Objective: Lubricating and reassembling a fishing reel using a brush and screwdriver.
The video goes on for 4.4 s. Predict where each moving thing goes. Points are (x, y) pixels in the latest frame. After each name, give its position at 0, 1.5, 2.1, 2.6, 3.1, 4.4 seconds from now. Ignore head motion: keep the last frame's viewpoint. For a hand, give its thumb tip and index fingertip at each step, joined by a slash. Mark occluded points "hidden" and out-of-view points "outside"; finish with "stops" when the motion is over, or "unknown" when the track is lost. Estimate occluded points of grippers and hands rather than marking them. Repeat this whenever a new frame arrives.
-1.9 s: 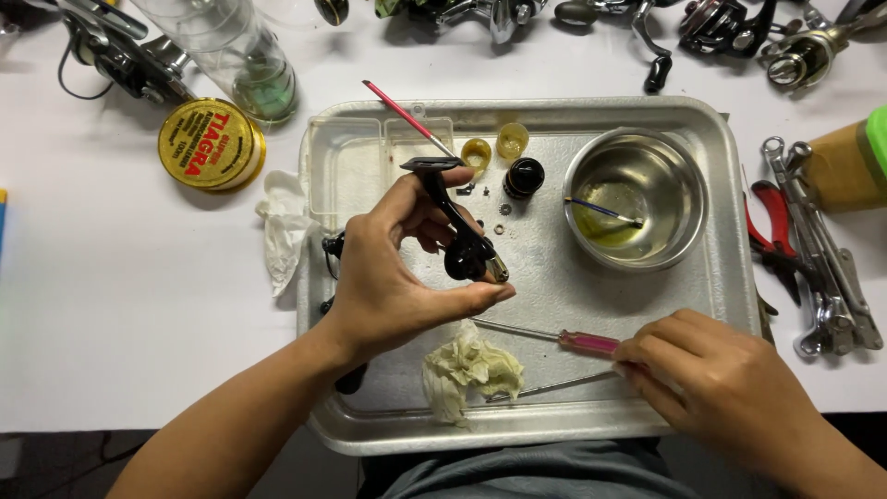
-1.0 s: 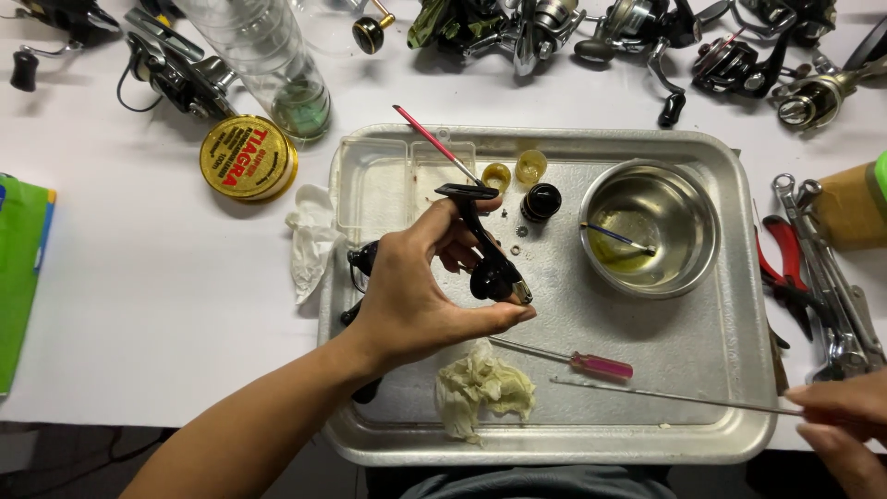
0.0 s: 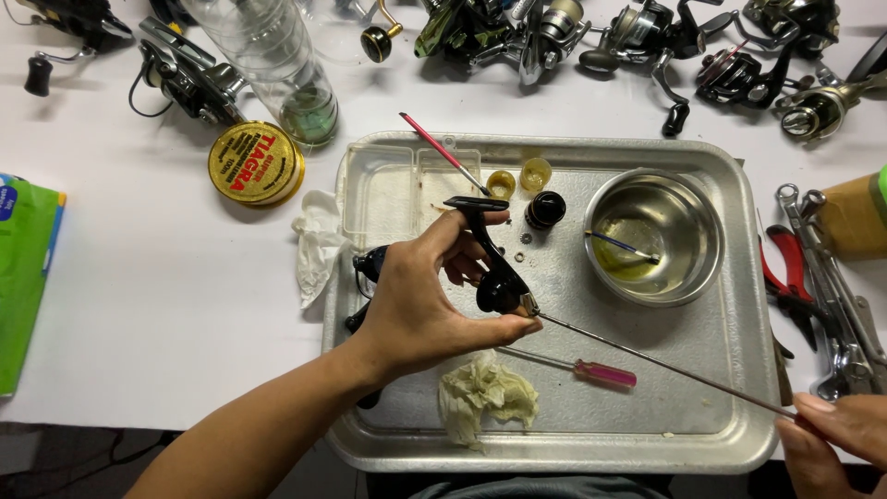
long screwdriver with red and clear handle: (728, 390) (731, 390) (728, 390) (714, 382) (697, 375) (689, 354)
left hand: (534, 326)/(508, 219) (534, 326)/(508, 222) (534, 324)/(498, 229) (529, 319)/(484, 259) (528, 317)/(481, 272) (519, 314)/(481, 275)
right hand: (791, 426)/(800, 395) (801, 432)/(808, 399) (793, 434)/(797, 398) (767, 413)/(778, 385) (747, 403)/(736, 380) (740, 388)/(743, 358)

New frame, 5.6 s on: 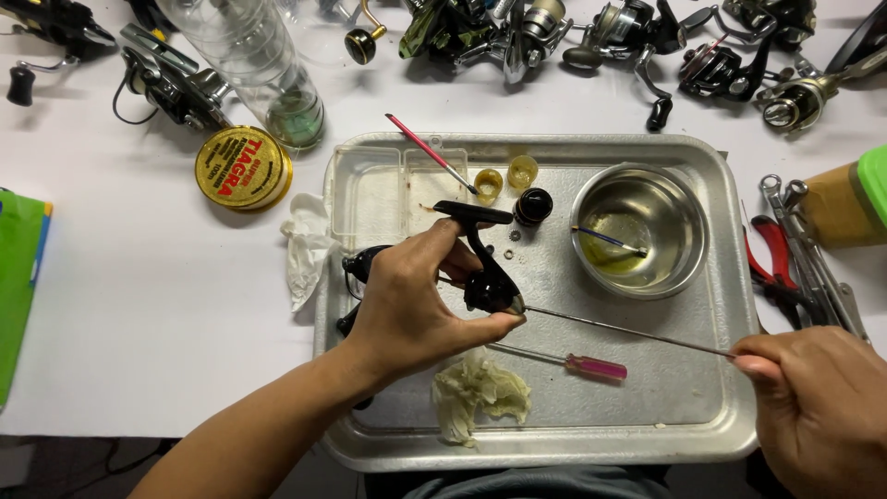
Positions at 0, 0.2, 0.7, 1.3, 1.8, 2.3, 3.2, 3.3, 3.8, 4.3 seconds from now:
black fishing reel body: (489, 284) (486, 281) (489, 282) (491, 290) (483, 286) (479, 309) (480, 294) (485, 284) (489, 284) (487, 311)
long screwdriver with red and clear handle: (682, 344) (678, 342) (681, 347) (671, 363) (674, 364) (658, 383) (648, 337) (642, 343) (611, 352) (614, 362)
left hand: (518, 313)/(472, 272) (515, 309)/(471, 265) (513, 310)/(487, 231) (521, 326)/(497, 257) (520, 312)/(500, 292) (498, 281)/(477, 298) (490, 264)/(474, 289) (469, 250)/(469, 277) (476, 265)/(487, 264) (478, 297)/(503, 295)
right hand: (752, 362)/(736, 350) (721, 368)/(737, 337) (726, 363)/(743, 358) (740, 382)/(705, 359) (742, 393)/(727, 357) (752, 411)/(708, 382) (708, 374)/(677, 339) (694, 367)/(663, 343) (647, 379)/(639, 351) (689, 362)/(686, 310)

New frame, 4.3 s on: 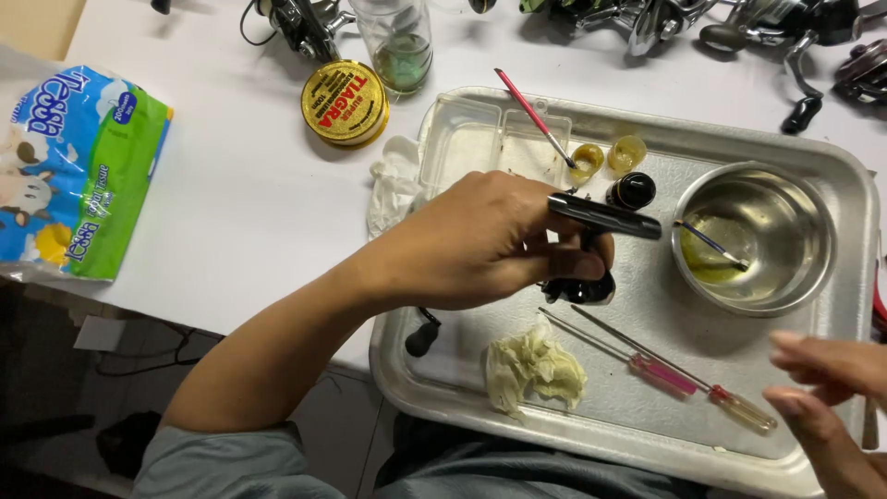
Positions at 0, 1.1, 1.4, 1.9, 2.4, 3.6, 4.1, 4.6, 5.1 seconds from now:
black fishing reel body: (585, 281) (634, 322) (630, 322) (639, 311) (644, 291) (676, 257) (679, 267) (751, 251) (687, 271)
black reel crank handle: (425, 322) (440, 274) (444, 272) (485, 349) (580, 327) (578, 334) (616, 332) (666, 275) (636, 300)
left hand: (579, 265)/(605, 268) (450, 301)/(434, 275) (429, 273)/(426, 281) (490, 311)/(492, 288) (597, 332)/(596, 313) (602, 290)/(585, 283) (640, 294)/(621, 295) (610, 350)/(601, 278) (677, 400)/(667, 366)
right hand: (776, 389)/(786, 334) (737, 266)/(716, 279) (736, 272)/(715, 284) (770, 268)/(731, 273) (775, 295)/(748, 282) (682, 378)/(725, 348) (700, 359)/(703, 330) (816, 327)/(786, 312) (712, 389)/(706, 358)

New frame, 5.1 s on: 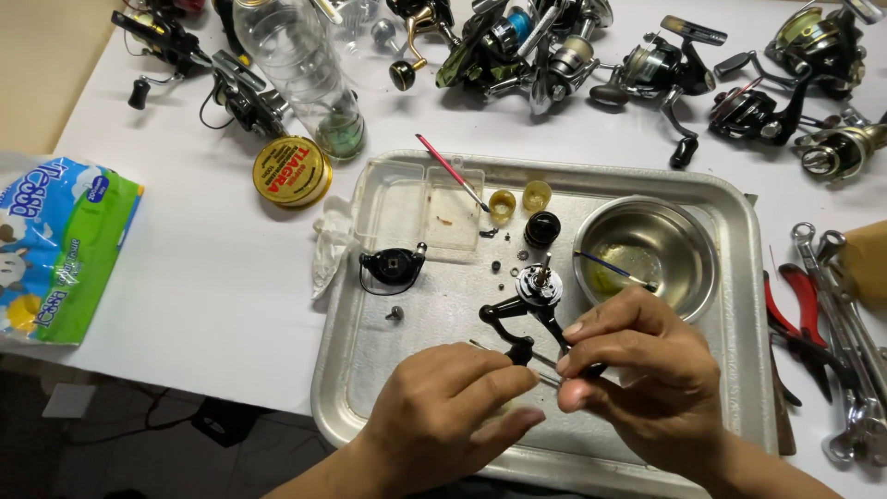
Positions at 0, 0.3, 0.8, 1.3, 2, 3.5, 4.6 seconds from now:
black fishing reel body: (541, 295) (536, 299) (533, 299) (527, 301) (533, 300) (526, 304) (564, 294)
black reel crank handle: (495, 323) (488, 328) (486, 339) (474, 337) (471, 337) (474, 333) (402, 362)
left hand: (542, 410)/(530, 380) (509, 381)/(469, 322) (526, 419)/(484, 390) (471, 396)/(448, 374) (457, 371)/(452, 356) (496, 341)/(486, 324) (419, 358)/(413, 345)
right hand: (564, 396)/(565, 370) (563, 409)/(565, 379) (558, 411)/(563, 385) (548, 411)/(555, 384) (576, 409)/(571, 381) (562, 400)/(561, 376) (612, 313)/(612, 317)

